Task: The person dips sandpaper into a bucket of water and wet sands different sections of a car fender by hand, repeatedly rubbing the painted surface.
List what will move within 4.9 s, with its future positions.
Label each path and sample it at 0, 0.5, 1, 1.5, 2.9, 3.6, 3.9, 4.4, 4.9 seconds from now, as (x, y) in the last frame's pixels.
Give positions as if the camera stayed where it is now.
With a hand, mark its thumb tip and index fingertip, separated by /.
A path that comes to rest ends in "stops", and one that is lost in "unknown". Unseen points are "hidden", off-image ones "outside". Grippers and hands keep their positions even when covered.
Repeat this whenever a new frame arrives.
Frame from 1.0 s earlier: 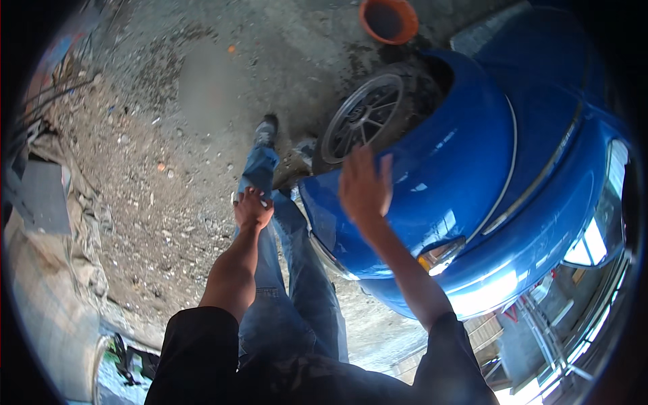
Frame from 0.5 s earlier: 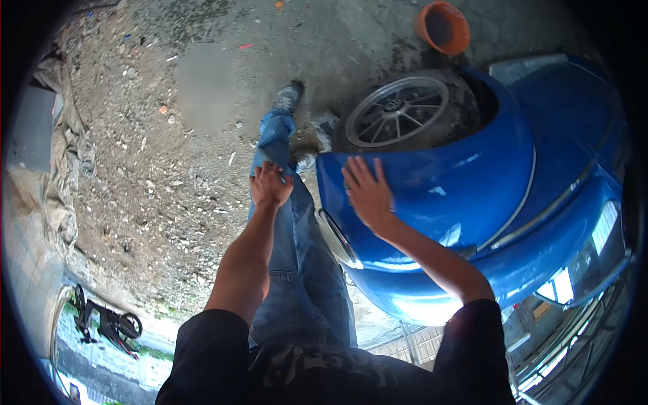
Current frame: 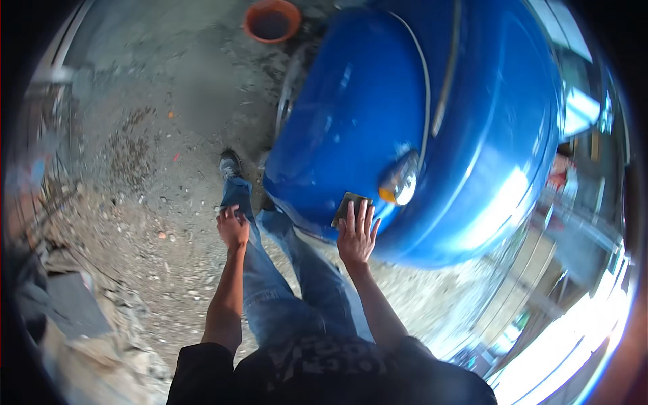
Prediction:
small sheet of sandpaper: (351, 210) (350, 220) (365, 204) (382, 193) (389, 160) (397, 154) (368, 195) (349, 182) (369, 100)
left hand: (240, 217)/(236, 208) (390, 114)/(400, 100) (377, 108)/(390, 92) (379, 118)/(392, 102) (377, 129)/(390, 115) (381, 129)/(382, 117) (361, 196)/(361, 176) (338, 176)/(338, 162) (365, 117)/(374, 95)
right hand: (341, 221)/(352, 202) (339, 220)/(358, 214) (345, 205)/(372, 201) (380, 199)/(379, 192) (381, 166)/(397, 153) (406, 158)/(408, 146) (390, 194)/(374, 181) (365, 186)/(361, 184) (396, 139)/(404, 126)

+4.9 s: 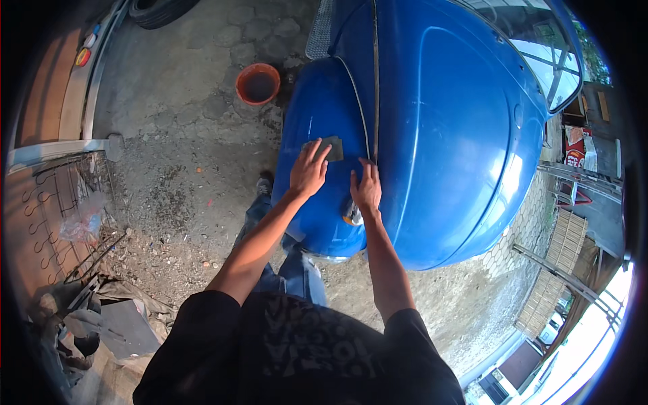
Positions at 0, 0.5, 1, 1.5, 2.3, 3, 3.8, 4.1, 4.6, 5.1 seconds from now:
small sheet of sandpaper: (326, 149) (301, 77) (305, 74) (332, 114) (323, 92) (315, 75) (329, 93) (328, 120) (331, 136) (350, 160)
left hand: (326, 162)/(328, 144) (307, 76)/(304, 66) (311, 75)/(310, 65) (337, 115)/(335, 99) (299, 81)/(293, 83) (324, 78)/(321, 68) (350, 101)/(348, 88) (344, 136)/(346, 119) (291, 137)/(281, 124) (298, 142)/(291, 128)
right hand: (356, 172)/(362, 159) (337, 155)/(336, 138) (331, 162)/(330, 144) (348, 173)/(348, 155) (343, 170)/(343, 153) (338, 168)/(339, 152) (345, 164)/(346, 147) (348, 154)/(352, 143) (318, 138)/(321, 122) (326, 188)/(336, 170)

